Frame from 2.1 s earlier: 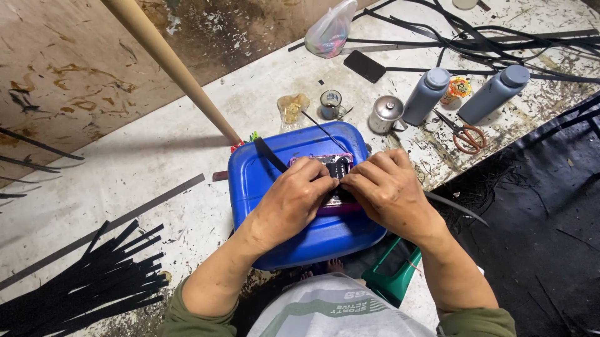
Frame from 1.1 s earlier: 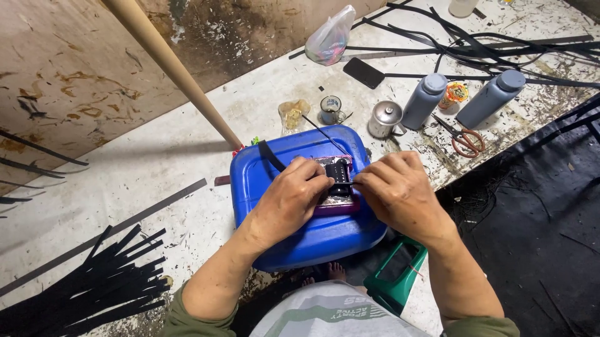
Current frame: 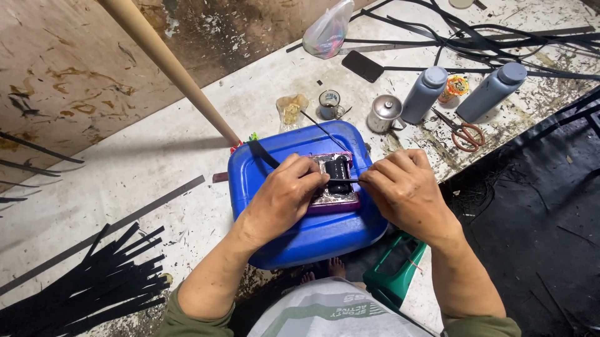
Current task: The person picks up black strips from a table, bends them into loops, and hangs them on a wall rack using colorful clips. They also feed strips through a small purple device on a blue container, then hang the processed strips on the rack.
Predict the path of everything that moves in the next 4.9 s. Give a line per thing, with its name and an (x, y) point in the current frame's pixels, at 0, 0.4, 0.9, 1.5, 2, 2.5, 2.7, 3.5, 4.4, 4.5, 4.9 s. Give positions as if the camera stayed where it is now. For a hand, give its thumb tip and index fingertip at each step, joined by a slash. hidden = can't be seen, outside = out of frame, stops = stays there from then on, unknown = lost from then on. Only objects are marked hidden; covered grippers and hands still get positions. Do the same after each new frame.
left hand: (317, 182)/(319, 188) (322, 183)/(327, 186) (325, 182)/(330, 187) (327, 181)/(332, 184) (331, 179)/(333, 184) (330, 178)/(334, 183) (323, 179)/(329, 183) stops
right hand: (364, 178)/(364, 178) (358, 178)/(359, 179) (349, 177)/(353, 178) (352, 175)/(355, 177) (349, 175)/(353, 177) (347, 176)/(351, 177) (363, 175)/(363, 176) (357, 178)/(358, 177) (369, 176)/(369, 177) stops

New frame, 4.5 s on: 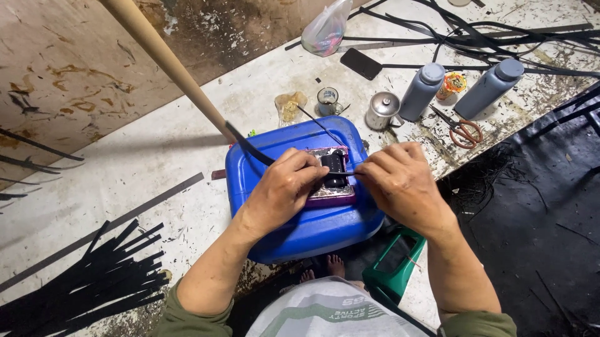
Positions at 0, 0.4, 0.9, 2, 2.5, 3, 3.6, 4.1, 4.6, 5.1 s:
long black strip: (343, 173) (344, 175) (344, 175) (341, 175) (338, 174) (337, 174) (349, 173) (358, 173) (369, 172) (376, 190)
left hand: (319, 175)/(325, 179) (317, 176)/(325, 179) (317, 177)/(324, 180) (316, 175)/(324, 178) (317, 175)/(327, 178) (321, 177)/(331, 178) (315, 176)/(334, 170) (332, 171)/(347, 158) (344, 171)/(357, 147) (383, 203)/(377, 208)
right hand: (361, 172)/(362, 173) (361, 172)/(365, 172) (361, 174)/(361, 174) (355, 174)/(355, 172) (349, 172)/(349, 171) (342, 173)/(344, 174) (363, 171)/(364, 173) (378, 172)/(378, 175) (390, 169)/(390, 174) (396, 197)/(394, 197)

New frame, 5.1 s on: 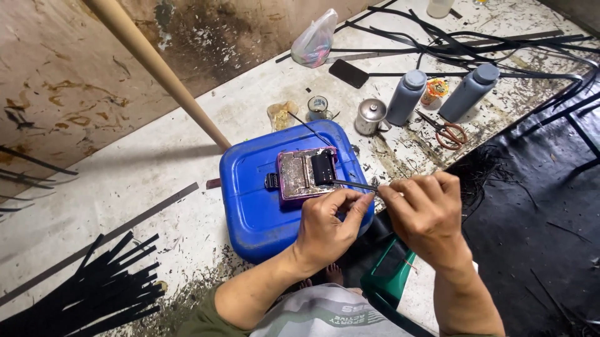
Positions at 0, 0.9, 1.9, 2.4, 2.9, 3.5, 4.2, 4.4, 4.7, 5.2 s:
long black strip: (364, 186) (356, 252) outside outside outside outside outside outside outside outside
left hand: (371, 197)/(365, 203) (348, 252)/(346, 256) outside outside outside outside outside outside outside outside
right hand: (382, 192)/(381, 192) (362, 270)/(363, 274) (325, 331)/(321, 334) outside outside outside outside outside outside outside

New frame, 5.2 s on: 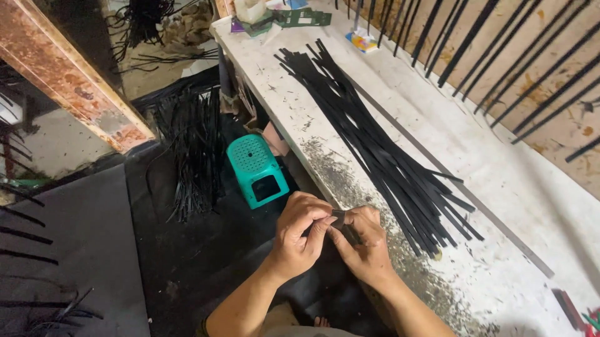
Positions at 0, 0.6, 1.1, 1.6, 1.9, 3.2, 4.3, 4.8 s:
long black strip: (339, 219) (278, 122) (226, 34) (228, 77) (216, 75) (228, 10) outside outside
left hand: (329, 218)/(330, 221) (263, 86)/(264, 90) (226, 12)/(224, 9) (190, 1)/outside outside (174, 19)/(174, 17) outside outside
right hand: (329, 230)/(337, 228) (280, 141)/(287, 134) (254, 121)/(280, 108) (243, 112)/(258, 110) (238, 115)/(251, 112) (248, 23)/(246, 27) unknown

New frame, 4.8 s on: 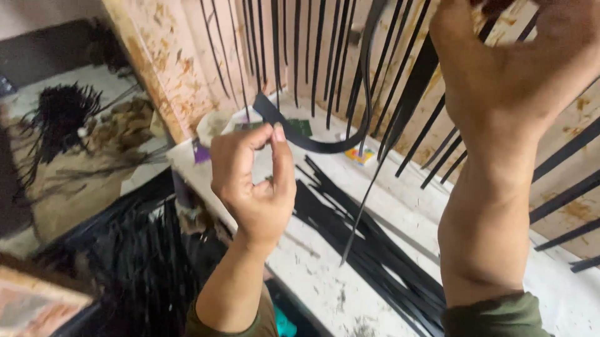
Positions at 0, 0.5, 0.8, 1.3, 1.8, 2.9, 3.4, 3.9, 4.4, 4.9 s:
long black strip: (373, 19) outside outside outside outside outside outside outside outside outside
left hand: (274, 132)/(273, 132) outside outside outside outside outside outside outside outside outside
right hand: outside/(477, 9) outside outside outside outside outside unknown

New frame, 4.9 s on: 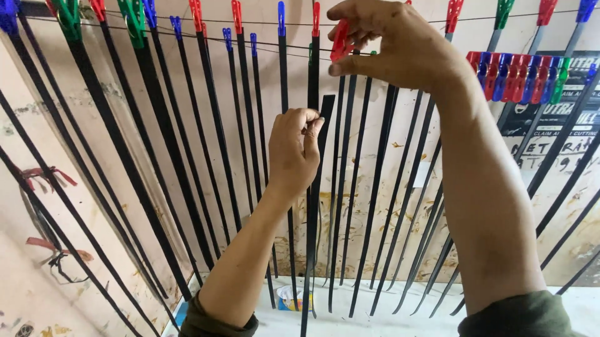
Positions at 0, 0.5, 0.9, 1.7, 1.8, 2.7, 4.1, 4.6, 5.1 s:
long black strip: (311, 225) (311, 213) (315, 209) (305, 210) (305, 210) (278, 228) (244, 251) (241, 252) (241, 222)
red clothespin: (339, 40) (330, 43) (325, 46) (322, 52) (322, 53) (273, 45) hidden hidden (216, 40)
left hand: (314, 126)/(319, 121) (312, 112)/(315, 107) (314, 100)/(317, 102) (314, 94)/(317, 95) (313, 93)/(317, 97) (273, 163)/(267, 146) (238, 178)/(227, 160) stops
right hand: (336, 71)/(334, 16) (324, 18)/(333, 12) (317, 19)/(328, 16) (314, 28)/(324, 20) (313, 29)/(322, 23) (258, 18)/(277, 20) unknown

